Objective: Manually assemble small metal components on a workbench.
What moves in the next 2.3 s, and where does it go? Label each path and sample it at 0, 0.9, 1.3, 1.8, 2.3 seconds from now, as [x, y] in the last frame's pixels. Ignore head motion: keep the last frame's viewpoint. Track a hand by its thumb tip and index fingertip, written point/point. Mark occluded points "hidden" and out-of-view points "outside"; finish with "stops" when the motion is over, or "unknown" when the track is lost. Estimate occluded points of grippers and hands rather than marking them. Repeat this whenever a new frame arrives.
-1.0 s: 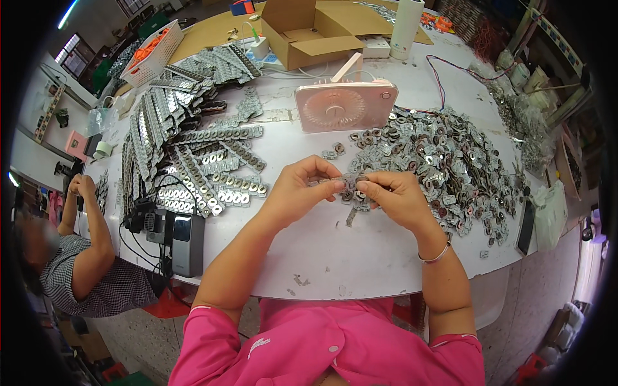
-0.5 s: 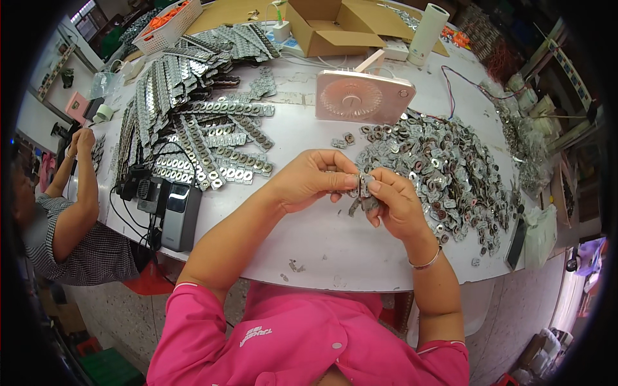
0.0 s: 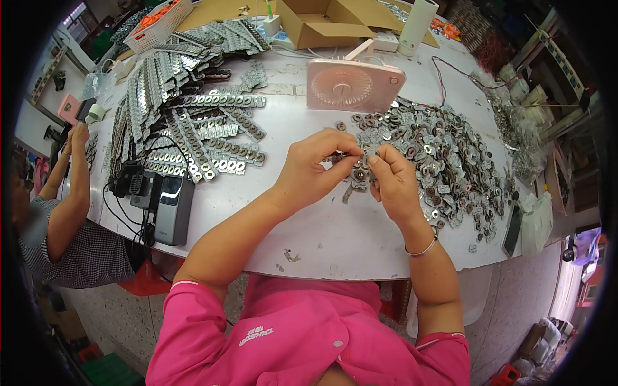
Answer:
left hand: [351, 160]/[356, 152] [348, 155]/[355, 143] [349, 161]/[356, 151] [345, 166]/[344, 159] [350, 169]/[346, 163]
right hand: [372, 158]/[372, 171] [369, 156]/[368, 161] [370, 157]/[365, 159] [364, 173]/[360, 172] [362, 171]/[365, 168]

